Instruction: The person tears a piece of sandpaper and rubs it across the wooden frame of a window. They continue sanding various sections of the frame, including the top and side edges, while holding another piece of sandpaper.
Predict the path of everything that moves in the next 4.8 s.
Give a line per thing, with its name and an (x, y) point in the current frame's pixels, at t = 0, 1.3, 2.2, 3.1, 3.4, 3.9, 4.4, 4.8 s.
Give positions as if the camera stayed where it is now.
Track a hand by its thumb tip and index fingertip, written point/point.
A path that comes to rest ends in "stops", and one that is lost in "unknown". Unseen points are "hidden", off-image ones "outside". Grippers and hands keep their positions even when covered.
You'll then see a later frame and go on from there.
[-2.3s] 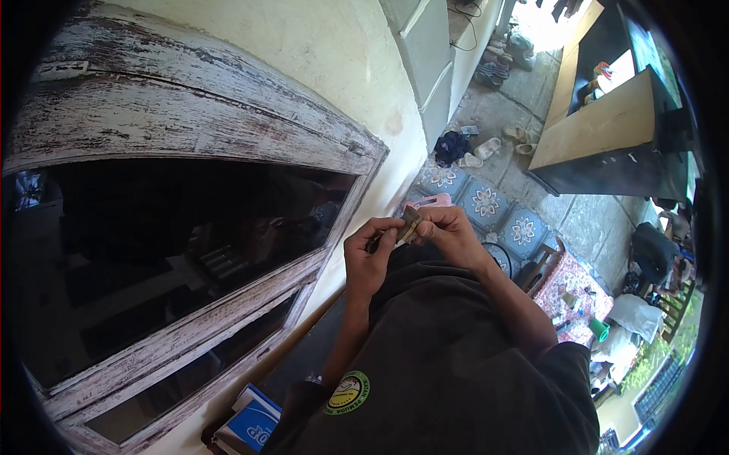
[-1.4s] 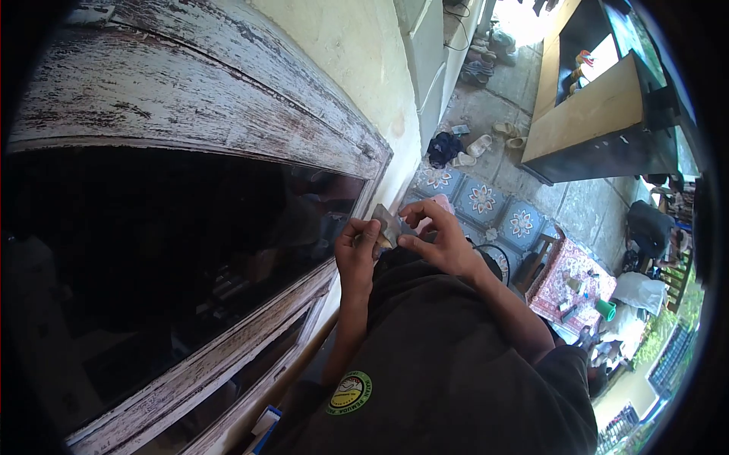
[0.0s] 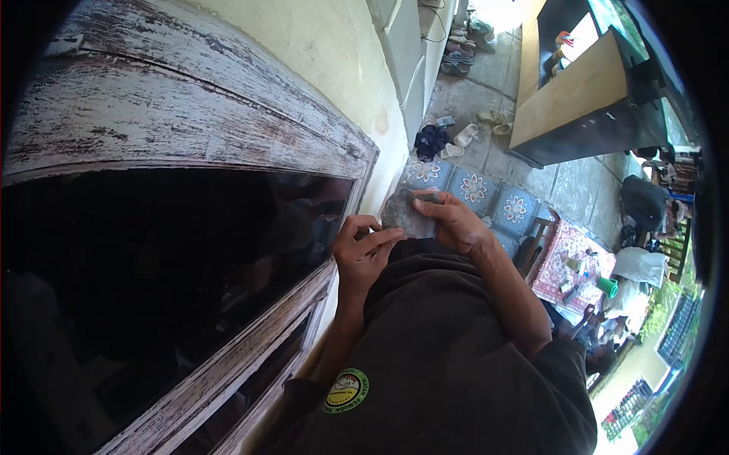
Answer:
larger gray sandpaper piece: (408, 213) (245, 127) (121, 82) (164, 95) (212, 112) (218, 117) (192, 124) (121, 113)
smaller gray sandpaper piece: (366, 233) hidden (313, 238) (336, 245) (323, 260) (299, 297) (299, 309) (309, 293)
left hand: (402, 236)/(401, 229) (307, 257)/(318, 252) (324, 223)/(330, 224) (344, 229)/(341, 225) (331, 243)/(326, 236) (309, 283)/(306, 276) (306, 294)/(303, 289) (312, 279)/(317, 272)
right hand: (422, 198)/(405, 197) (240, 179)/(227, 139) (138, 157)/(107, 75) (167, 137)/(167, 108) (202, 141)/(212, 126) (212, 125)/(213, 122) (192, 142)/(183, 134) (121, 137)/(123, 129)

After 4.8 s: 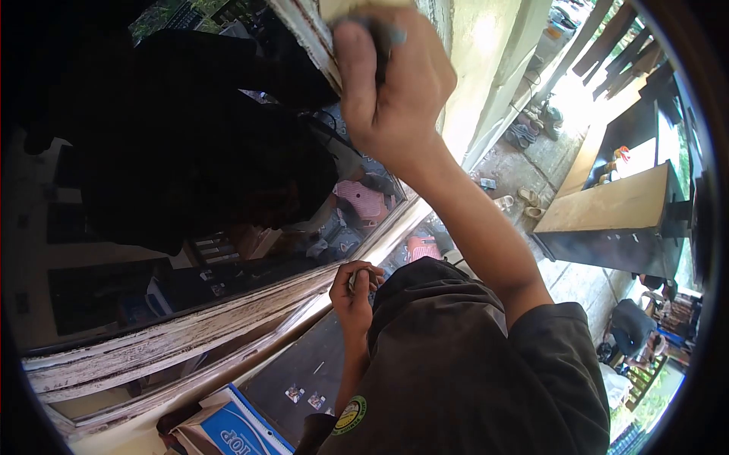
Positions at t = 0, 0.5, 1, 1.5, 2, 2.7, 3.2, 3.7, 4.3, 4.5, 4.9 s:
larger gray sandpaper piece: (364, 16) (402, 24) (399, 60) (413, 62) (403, 98) (396, 137) (394, 155) (395, 155) (394, 145) (387, 143) (373, 108)
smaller gray sandpaper piece: (355, 281) (365, 262) (377, 251) (374, 245) (370, 238) (363, 244) (346, 253) (329, 267) (330, 282) (329, 283) (337, 288)
left hand: (366, 269)/(371, 265) (377, 250)/(381, 245) (390, 237)/(394, 235) (388, 232)/(391, 229) (384, 227)/(389, 224) (377, 233)/(380, 230) (357, 242)/(363, 239) (339, 252)/(344, 249) (339, 264)/(343, 259) (338, 266)/(343, 261) (345, 272)/(350, 266)
right hand: (340, 33)/(356, 29) (384, 50)/(397, 46) (386, 85)/(402, 77) (399, 79)/(410, 79) (388, 102)/(397, 113) (384, 145)/(395, 150) (381, 157)/(398, 164) (387, 154)/(399, 168) (390, 145)/(391, 156) (381, 138)/(386, 153) (360, 106)/(370, 124)

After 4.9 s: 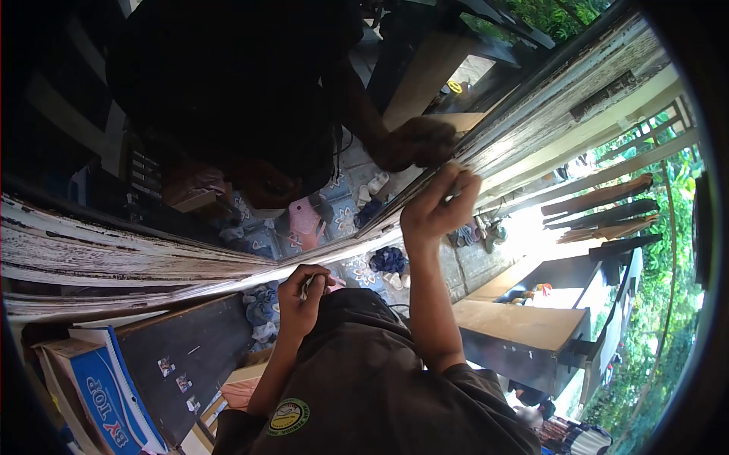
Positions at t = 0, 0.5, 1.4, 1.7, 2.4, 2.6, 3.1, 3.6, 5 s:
larger gray sandpaper piece: (460, 173) (481, 157) (406, 202) (608, 68) (385, 222) (386, 223) (390, 222) (317, 272) (318, 325)
smaller gray sandpaper piece: (306, 287) (285, 299) (272, 304) (269, 310) (269, 316) (272, 326) (263, 322) (243, 320) (321, 348)
left hand: (323, 275)/(327, 273) (299, 291)/(305, 287) (287, 292)/(292, 289) (284, 298)/(289, 294) (284, 304)/(290, 301) (286, 314)/(290, 312) (277, 311)/(282, 308) (247, 313)/(242, 304) (310, 343)/(305, 337)
right hand: (454, 166)/(447, 181) (475, 155)/(465, 171) (405, 200)/(404, 205) (597, 41)/(581, 81) (382, 219)/(385, 218) (381, 222)/(383, 225) (385, 221)/(386, 222) (314, 266)/(319, 270) (324, 338)/(327, 327)

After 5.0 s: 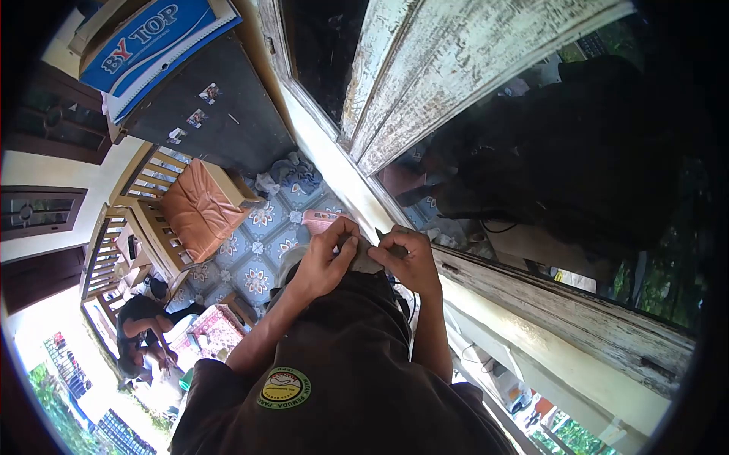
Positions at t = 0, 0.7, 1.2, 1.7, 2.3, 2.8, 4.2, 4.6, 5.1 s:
larger gray sandpaper piece: (383, 241) (341, 224) (308, 215) (506, 277) (560, 317) (557, 320) (443, 206) (465, 234) (485, 251)
smaller gray sandpaper piece: (359, 254) (293, 223) (265, 229) (334, 188) (458, 123) (454, 18) (394, 126) (419, 88) (397, 110)
left hand: (360, 240)/(362, 232) (276, 212)/(274, 191) (276, 234)/(274, 216) (339, 182)/(330, 181) (469, 115)/(450, 107) (478, 39)/(466, 24) (396, 122)/(394, 112) (411, 84)/(414, 72) (391, 103)/(393, 95)
right hand: (372, 253)/(383, 251) (319, 226)/(325, 224) (297, 229)/(303, 223) (505, 290)/(506, 279) (575, 319)/(578, 317) (561, 333)/(563, 325) (447, 225)/(445, 215) (467, 257)/(466, 244) (484, 265)/(483, 254)

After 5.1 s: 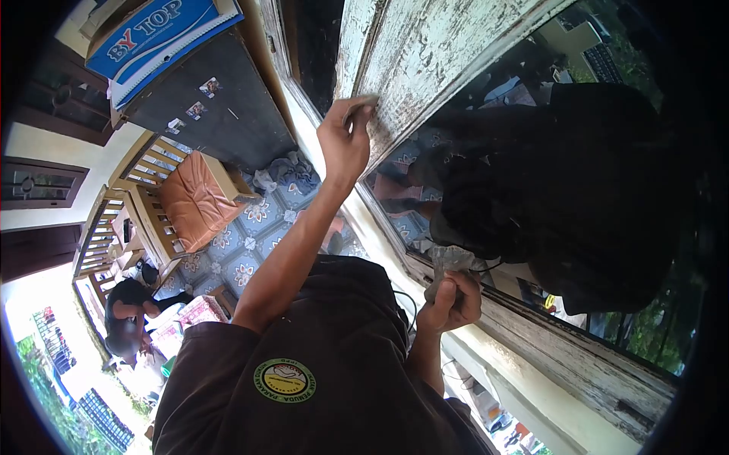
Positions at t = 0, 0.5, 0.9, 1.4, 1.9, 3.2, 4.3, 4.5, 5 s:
larger gray sandpaper piece: (451, 267) (427, 261) (409, 252) (387, 223) (401, 253) (375, 230) (359, 267) (357, 298) (349, 235)
smaller gray sandpaper piece: (374, 114) (366, 137) outside (359, 137) outside (337, 154) (215, 290) (199, 251) (235, 165)
left hand: (368, 106)/(371, 98) (357, 127)/(363, 118) (415, 2)/outside (354, 138)/(366, 121) outside (333, 147)/(335, 141) (216, 281)/(219, 281) (200, 246)/(202, 247) (236, 162)/(236, 160)
right hand: (448, 282)/(449, 271) (425, 276)/(428, 268) (407, 272)/(408, 259) (385, 242)/(385, 232) (395, 266)/(397, 256) (382, 244)/(391, 237) (359, 272)/(366, 270) (357, 296)/(361, 294) (352, 234)/(359, 237)

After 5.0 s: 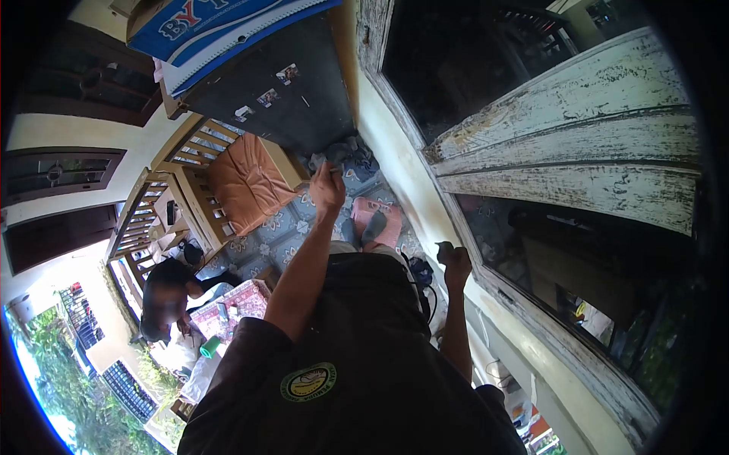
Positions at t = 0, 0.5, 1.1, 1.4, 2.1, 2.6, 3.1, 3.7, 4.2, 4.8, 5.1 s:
larger gray sandpaper piece: (445, 251) (445, 231) (424, 253) (387, 265) hidden hidden (373, 273) (429, 253) (418, 215) (419, 199) (415, 192)
smaller gray sandpaper piece: (334, 172) (296, 214) (289, 220) (290, 213) (272, 210) (283, 208) (294, 206) (380, 203) (395, 154) (404, 134) (399, 124)
left hand: (336, 169)/(335, 167) (299, 210)/(300, 207) (291, 217)/(291, 213) (293, 211)/(293, 210) (274, 209)/(274, 206) (268, 222)/(267, 223) (298, 202)/(298, 200) (383, 197)/(382, 198) (394, 147)/(395, 149) (406, 135)/(408, 137) (401, 125)/(404, 131)
right hand: (449, 251)/(454, 253) (451, 230)/(452, 228) (428, 254)/(430, 253) (382, 263)/(383, 262) (349, 266)/(352, 265) (336, 286)/(339, 288) (373, 276)/(377, 276) (431, 253)/(433, 249) (419, 212)/(420, 209) (418, 196)/(420, 195) (413, 188)/(414, 186)

